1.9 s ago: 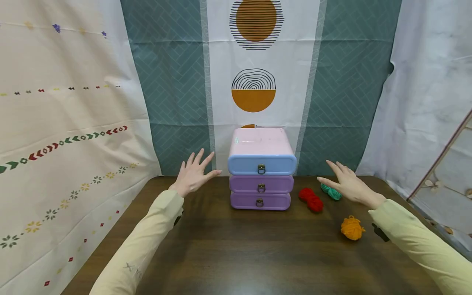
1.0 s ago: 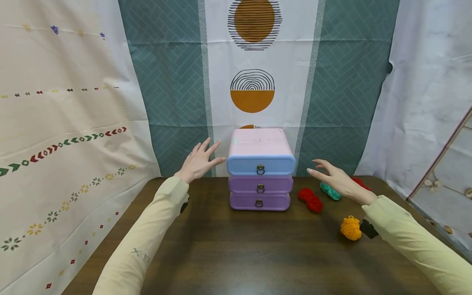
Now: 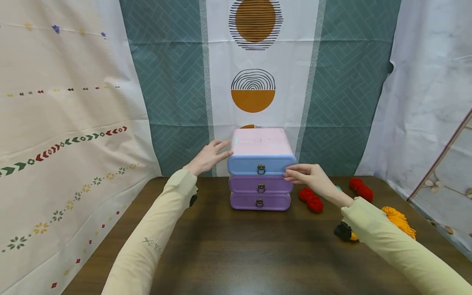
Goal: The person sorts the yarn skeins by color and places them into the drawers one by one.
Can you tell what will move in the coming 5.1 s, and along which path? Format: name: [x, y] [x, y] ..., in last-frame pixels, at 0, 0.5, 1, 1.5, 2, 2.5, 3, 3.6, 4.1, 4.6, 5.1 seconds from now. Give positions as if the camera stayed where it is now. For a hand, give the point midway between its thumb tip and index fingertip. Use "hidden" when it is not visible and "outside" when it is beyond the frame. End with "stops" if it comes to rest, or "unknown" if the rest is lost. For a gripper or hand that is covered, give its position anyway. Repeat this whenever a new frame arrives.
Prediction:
light blue drawer: [262, 166] [262, 166] [262, 166] [262, 166] [260, 167] [261, 167] [261, 168] [260, 171] [260, 174] stops
right hand: [286, 172] [273, 174] [267, 174] [262, 173] [258, 175] [258, 175] [259, 176] [258, 180] [258, 185] stops

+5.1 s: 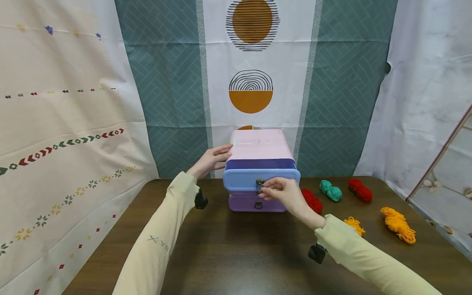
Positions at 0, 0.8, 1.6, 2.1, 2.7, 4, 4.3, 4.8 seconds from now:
right hand: [260, 190] [262, 190] [281, 174] [302, 160] [313, 161] [307, 185] [307, 192] [310, 200]

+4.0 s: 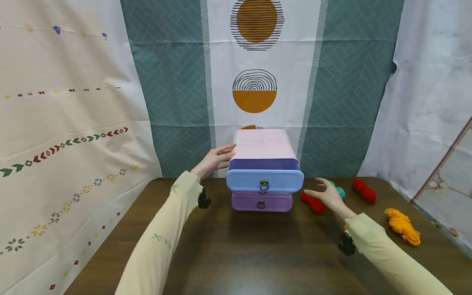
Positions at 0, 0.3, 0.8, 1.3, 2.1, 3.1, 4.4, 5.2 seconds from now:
red yarn skein: [313, 202] [313, 202] [312, 201] [312, 204] [320, 180] [318, 157] [260, 154] [245, 160]
right hand: [310, 185] [310, 192] [313, 200] [316, 204] [323, 180] [321, 155] [263, 152] [246, 156]

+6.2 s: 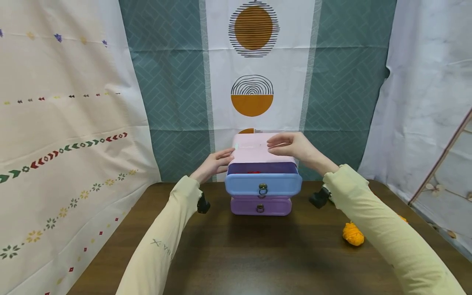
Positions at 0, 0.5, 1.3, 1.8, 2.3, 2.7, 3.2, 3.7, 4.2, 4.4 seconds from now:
right hand: [267, 147] [292, 147] [332, 156] [352, 173] [361, 186] [368, 194] stops

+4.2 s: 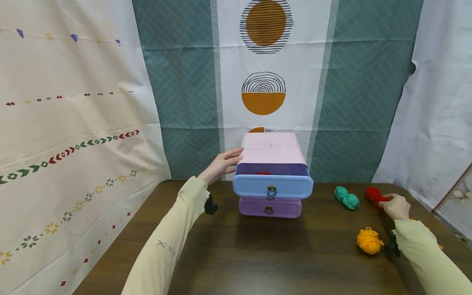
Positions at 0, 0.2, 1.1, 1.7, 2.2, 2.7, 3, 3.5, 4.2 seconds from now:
red yarn skein: [377, 197] [376, 196] [368, 189] [356, 181] [346, 171] [335, 165] [328, 159] [305, 157] [291, 162]
right hand: [383, 202] [383, 200] [373, 191] [363, 182] [354, 171] [344, 163] [336, 156] [316, 153] [298, 156]

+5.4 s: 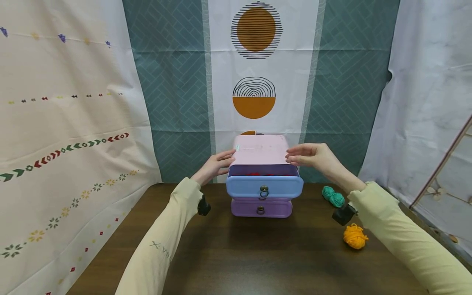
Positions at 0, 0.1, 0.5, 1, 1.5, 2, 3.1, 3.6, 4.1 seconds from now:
light blue drawer: [265, 184] [265, 184] [265, 184] [265, 184] [265, 184] [265, 184] [264, 175] [264, 171] [263, 171]
right hand: [287, 157] [286, 158] [278, 173] [270, 192] [268, 195] [265, 195] [263, 182] [263, 178] [262, 176]

